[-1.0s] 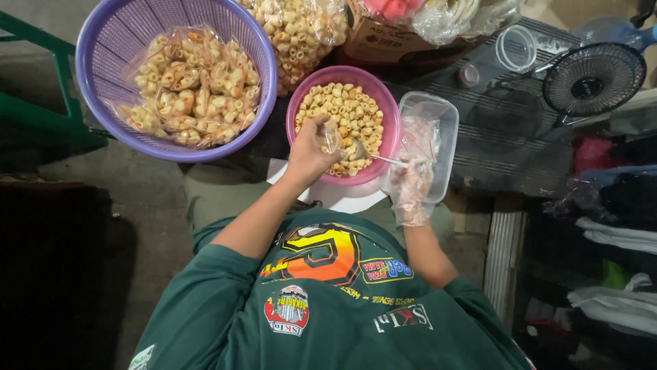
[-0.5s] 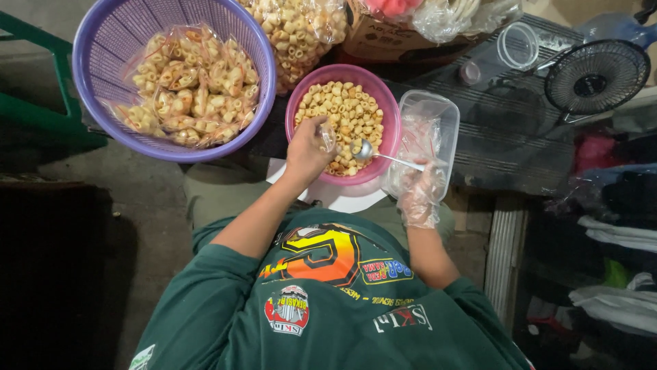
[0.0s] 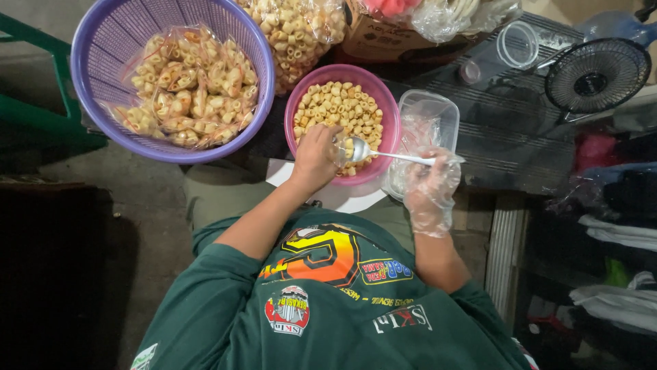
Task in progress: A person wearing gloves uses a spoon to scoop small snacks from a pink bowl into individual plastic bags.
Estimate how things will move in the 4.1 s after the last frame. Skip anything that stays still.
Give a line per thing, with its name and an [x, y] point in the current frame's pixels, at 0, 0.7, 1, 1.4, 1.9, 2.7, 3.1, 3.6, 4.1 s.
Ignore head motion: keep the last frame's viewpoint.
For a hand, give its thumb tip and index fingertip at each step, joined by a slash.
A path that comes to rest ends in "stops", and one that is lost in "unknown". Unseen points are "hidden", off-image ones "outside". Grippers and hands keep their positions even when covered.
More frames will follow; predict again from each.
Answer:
metal spoon: [394, 155] [357, 164] [358, 172] [357, 168] [362, 171] [370, 176] [393, 139] [379, 155] [396, 154]
small clear plastic snack bag: [340, 150] [337, 147] [342, 151] [339, 151] [342, 154] [342, 158] [331, 147] [325, 139] [335, 146]
left hand: [341, 152]/[342, 129] [348, 160]/[339, 128] [350, 167]/[345, 123] [341, 158]/[340, 133] [349, 174]/[348, 133] [347, 172]/[345, 143] [343, 165]/[335, 126] [338, 153]/[325, 117] [342, 155]/[337, 127]
right hand: [419, 159]/[422, 156] [370, 186]/[366, 177] [359, 196]/[354, 188] [368, 191]/[368, 185] [374, 181]/[370, 185] [382, 196]/[382, 195] [419, 149]/[409, 151] [409, 157]/[403, 154] [423, 159]/[421, 155]

